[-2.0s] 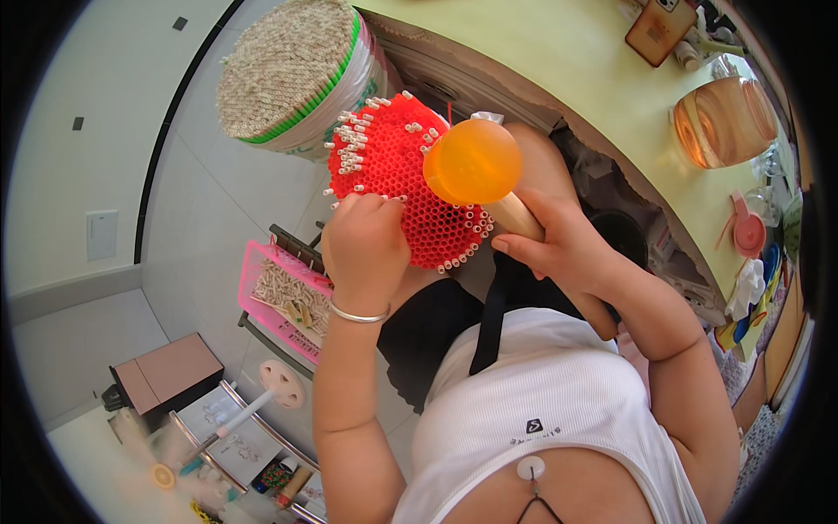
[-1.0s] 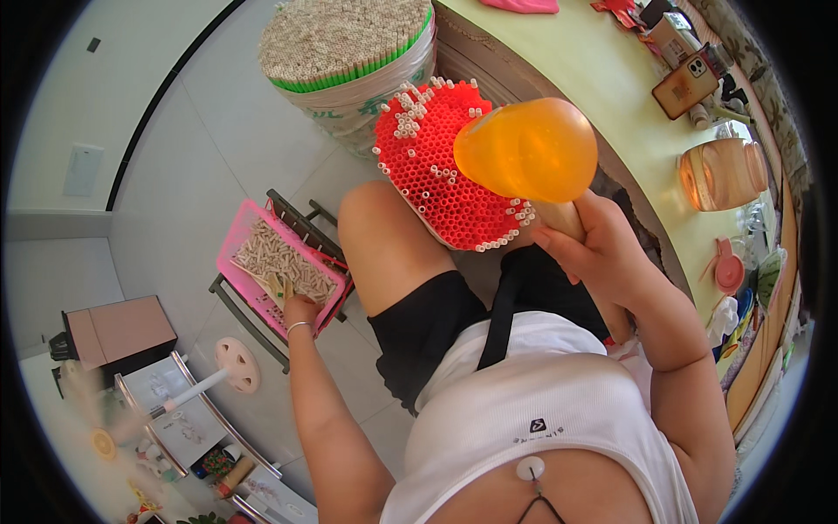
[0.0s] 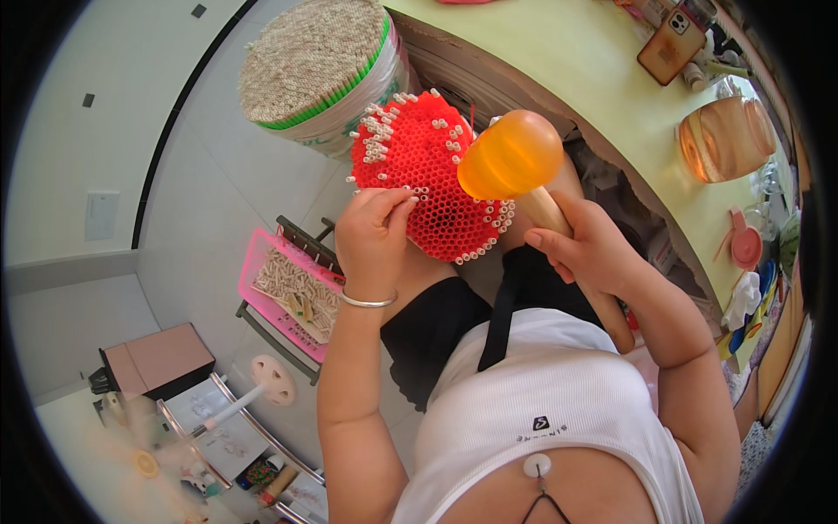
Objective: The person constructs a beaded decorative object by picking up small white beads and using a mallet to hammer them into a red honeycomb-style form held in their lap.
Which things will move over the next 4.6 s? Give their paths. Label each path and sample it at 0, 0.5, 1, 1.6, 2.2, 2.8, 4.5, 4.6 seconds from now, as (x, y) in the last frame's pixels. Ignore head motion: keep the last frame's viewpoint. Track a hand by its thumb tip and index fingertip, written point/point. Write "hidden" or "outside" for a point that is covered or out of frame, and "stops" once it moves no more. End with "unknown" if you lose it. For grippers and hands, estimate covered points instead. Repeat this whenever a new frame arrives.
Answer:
orange mallet with wooden handle: (519, 170) (490, 181) (447, 182) (507, 165) (512, 173) (508, 181) (493, 186) (500, 185)
small white tube bead: hidden hidden hidden hidden (341, 240) (425, 199) hidden hidden
left hand: (409, 200)/(405, 193) (410, 200)/(413, 183) (328, 315)/(319, 315) (327, 328)/(325, 329) (339, 241)/(334, 235) (422, 205)/(419, 201) (320, 296)/(315, 295) (317, 290)/(312, 287)
right hand: (526, 236)/(526, 218) (502, 249)/(516, 240) (469, 243)/(492, 219) (519, 234)/(516, 206) (516, 240)/(520, 222) (512, 250)/(523, 242) (503, 237)/(507, 226) (507, 236)/(512, 226)

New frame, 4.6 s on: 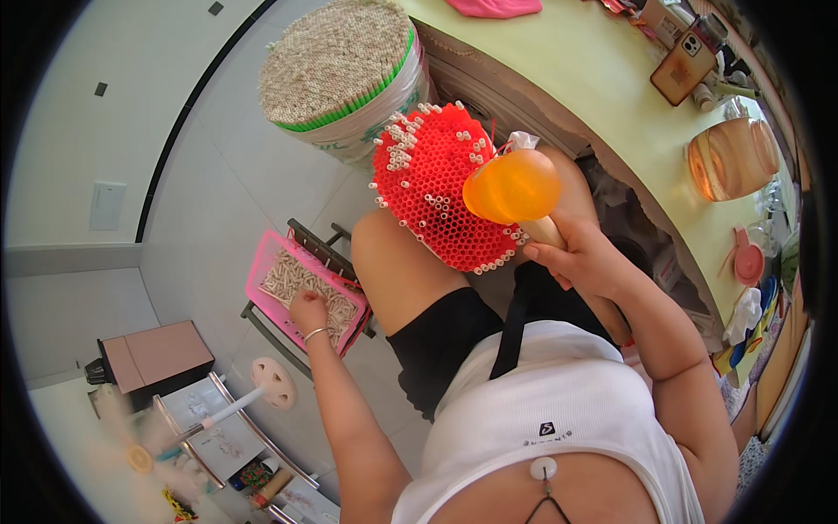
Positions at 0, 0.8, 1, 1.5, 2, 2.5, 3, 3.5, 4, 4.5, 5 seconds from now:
orange mallet with wooden handle: (520, 198) (520, 199) (516, 199) (482, 188) (531, 200) (527, 197) (526, 199) (494, 207) (475, 208) (542, 189) (512, 196)
small white tube bead: (312, 297) (438, 207) (439, 206) hidden hidden hidden hidden hidden hidden hidden hidden
left hand: (324, 295)/(319, 292) (434, 213)/(432, 206) (433, 218)/(432, 211) (332, 306)/(324, 313) (336, 318)/(329, 317) (413, 209)/(411, 202) (431, 206)/(429, 206) (316, 245)/(311, 244) (353, 312)/(343, 311) (329, 306)/(326, 307) (388, 226)/(387, 216)
right hand: (526, 247)/(529, 238) (525, 250)/(529, 243) (521, 255)/(528, 244) (504, 252)/(511, 227) (535, 252)/(536, 234) (528, 251)/(532, 236) (526, 251)/(530, 235) (494, 264)/(503, 218) (501, 253)/(511, 224) (542, 247)/(548, 229) (523, 256)/(520, 229)

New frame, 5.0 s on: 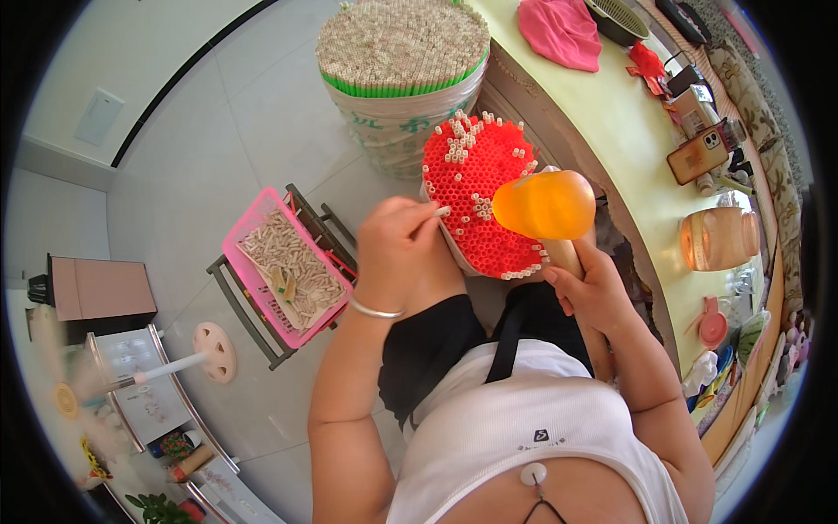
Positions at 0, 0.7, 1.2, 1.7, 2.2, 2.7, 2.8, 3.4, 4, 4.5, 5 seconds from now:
orange mallet with wooden handle: (549, 217) (562, 211) (550, 203) (520, 206) (540, 198) (557, 214) (555, 217) (504, 176) (557, 214) (555, 225) (556, 229)
small white tube bead: (441, 211) (474, 208) (471, 203) (471, 205) (471, 208) (469, 202) hidden hidden hidden hidden hidden
left hand: (427, 213)/(428, 202) (468, 210)/(465, 208) (462, 208)/(460, 203) (465, 210)/(464, 207) (463, 211)/(459, 205) (466, 205)/(461, 207) (469, 205)/(463, 210) (310, 265)/(302, 265) (305, 280)/(302, 278) (467, 217)/(466, 211) (463, 215)/(462, 215)
right hand: (547, 272)/(546, 248) (538, 261)/(544, 239) (539, 256)/(549, 233) (522, 267)/(541, 252) (530, 255)/(542, 231) (548, 266)/(560, 255) (547, 270)/(559, 260) (520, 235)/(540, 219) (546, 266)/(550, 249) (549, 276)/(557, 267) (550, 279)/(563, 274)

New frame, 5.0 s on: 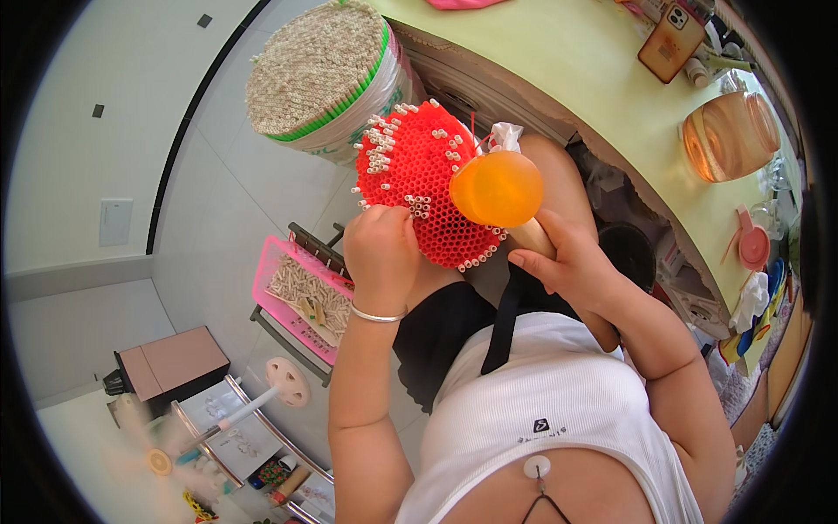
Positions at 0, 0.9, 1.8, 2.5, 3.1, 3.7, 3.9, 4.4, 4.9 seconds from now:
orange mallet with wooden handle: (504, 199) (442, 174) (518, 184) (534, 185) (542, 151) (476, 183) (534, 126) (443, 211) (501, 183)
left hand: (406, 218)/(404, 220) (380, 256)/(367, 247) (411, 219)/(408, 219) (403, 211)/(391, 207) (440, 204)/(424, 217) (438, 159)/(434, 174) (437, 174)/(425, 193) (295, 279)/(293, 278) (353, 294)/(345, 290)
right hand: (509, 258)/(531, 244) (463, 239)/(482, 212) (514, 252)/(521, 226) (535, 248)/(539, 233) (547, 256)/(541, 221) (517, 233)/(516, 213) (529, 232)/(529, 207) (481, 269)/(491, 245) (508, 252)/(502, 211)

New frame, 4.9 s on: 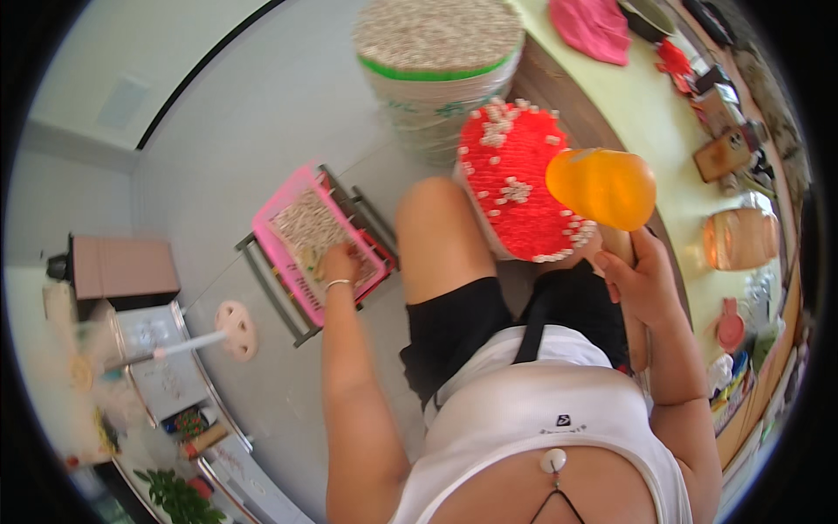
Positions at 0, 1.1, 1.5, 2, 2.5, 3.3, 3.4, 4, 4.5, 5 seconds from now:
orange mallet with wooden handle: (605, 200) (608, 225) (606, 221) (613, 220) (602, 219) (669, 180) (643, 202) (618, 213) (593, 216) (612, 183)
small white tube bead: hidden hidden hidden hidden hidden (332, 245) (363, 219) hidden hidden hidden
left hand: (360, 259)/(353, 253) (547, 213)/(546, 209) (550, 205)/(543, 206) (544, 210)/(543, 204) (428, 182)/(419, 170) (331, 241)/(330, 239) (358, 220)/(358, 212) (537, 209)/(551, 192) (530, 215)/(539, 187) (336, 232)/(334, 228)
right hand: (593, 255)/(593, 223) (600, 277)/(597, 256) (594, 275)/(595, 264) (596, 274)/(598, 262) (590, 260)/(597, 242) (640, 265)/(642, 228) (626, 281)/(631, 256) (610, 299)/(612, 272) (591, 304)/(598, 275) (611, 276)/(626, 250)

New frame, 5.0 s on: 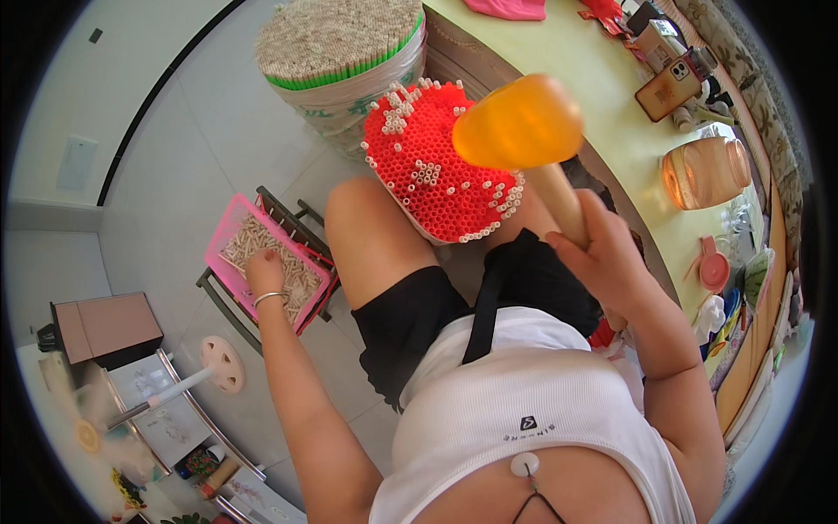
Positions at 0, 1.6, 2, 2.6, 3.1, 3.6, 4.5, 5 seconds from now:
orange mallet with wooden handle: (528, 139) (527, 191) (527, 193) (520, 196) (520, 183) (449, 183) (549, 163) (528, 175)
small white tube bead: hidden hidden (264, 264) (419, 200) (429, 204) hidden hidden hidden
left hand: (276, 254)/(274, 251) (278, 295)/(278, 297) (257, 266)/(258, 261) (411, 204)/(417, 191) (419, 202)/(420, 192) (348, 208)/(348, 195) (419, 199)/(425, 198) (435, 197)/(434, 202)
right hand: (548, 242)/(561, 209) (538, 262)/(545, 240) (537, 264)/(543, 240) (534, 263)/(542, 241) (537, 263)/(547, 241) (512, 255)/(526, 231) (552, 250)/(556, 234) (540, 266)/(545, 247)

